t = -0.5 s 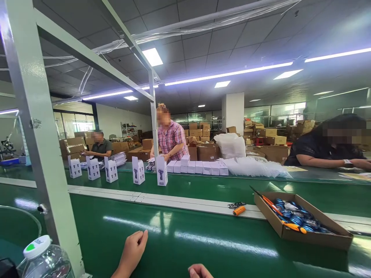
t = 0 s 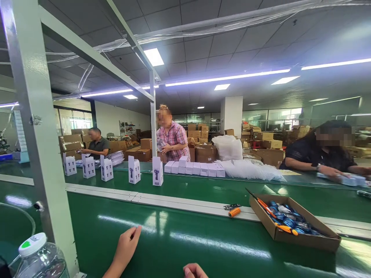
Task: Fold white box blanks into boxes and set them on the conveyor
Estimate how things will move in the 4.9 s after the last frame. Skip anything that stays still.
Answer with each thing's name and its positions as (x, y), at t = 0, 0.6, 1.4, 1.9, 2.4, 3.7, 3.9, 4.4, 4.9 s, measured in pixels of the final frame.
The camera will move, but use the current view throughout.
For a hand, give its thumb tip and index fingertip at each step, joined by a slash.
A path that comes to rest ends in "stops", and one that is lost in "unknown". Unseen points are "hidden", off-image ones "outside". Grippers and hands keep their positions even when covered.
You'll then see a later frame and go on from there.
stack of flat white box blanks: hidden (177, 151) (168, 190) (181, 196) (204, 206) hidden hidden hidden hidden
left hand: (142, 226)/(132, 240) (165, 190)/(165, 196) (152, 185)/(156, 192) unknown

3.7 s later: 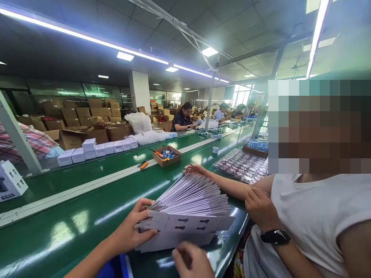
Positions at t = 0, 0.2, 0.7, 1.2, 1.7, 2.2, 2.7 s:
stack of flat white box blanks: (187, 212) (182, 211) (174, 210) (179, 218) (171, 224) (183, 216) (170, 223)
left hand: (156, 228)/(160, 220) (152, 237)/(160, 220) (178, 183)/(177, 193) (188, 193)/(185, 201) (178, 199)/(177, 197) (158, 218)/(167, 194) (151, 205)/(160, 185)
right hand: (172, 246)/(171, 243) (185, 229)/(182, 199) (178, 224)/(179, 198) (169, 225)/(177, 204) (174, 231)/(172, 193) (173, 218)/(166, 195) (172, 212)/(180, 190)

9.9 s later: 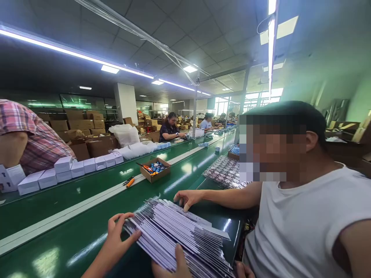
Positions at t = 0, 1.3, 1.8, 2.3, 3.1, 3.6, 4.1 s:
stack of flat white box blanks: (179, 238) (170, 245) outside stops
white printed folding box: hidden hidden (187, 244) (162, 249) hidden outside outside
left hand: (138, 229)/(133, 219) (148, 227)/(144, 205) (152, 235)/(154, 221) (118, 226)/(113, 224) unknown

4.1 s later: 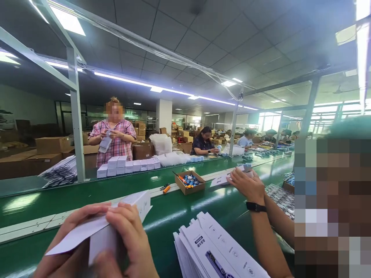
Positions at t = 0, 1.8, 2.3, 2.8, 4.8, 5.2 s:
white printed folding box: (107, 228) (86, 246) (93, 259) (157, 170) (148, 174) (148, 174)
white printed folding box: (223, 253) (223, 253) (223, 253) (223, 253) (59, 256) (77, 247)
left hand: (95, 233)/(101, 211) (62, 266)/(39, 254) (45, 224)/(34, 225) (56, 223)/(54, 223) unknown

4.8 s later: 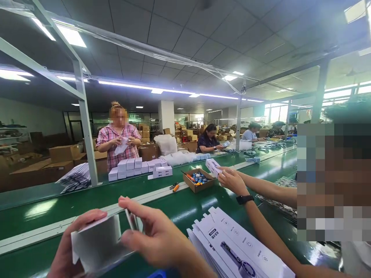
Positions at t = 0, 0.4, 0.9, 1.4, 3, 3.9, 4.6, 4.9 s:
white printed folding box: (103, 239) (118, 234) (129, 233) (134, 232) (151, 195) hidden hidden hidden
white printed folding box: hidden hidden hidden (218, 237) (218, 237) (217, 219) (148, 215) (141, 226)
right hand: (116, 250)/(112, 209) (131, 236)/(134, 198) (141, 223)/(138, 202) (137, 226)/(130, 226) (162, 181)/(164, 181) (218, 219)/(217, 208) (137, 205)/(144, 189) (141, 211)/(140, 196)

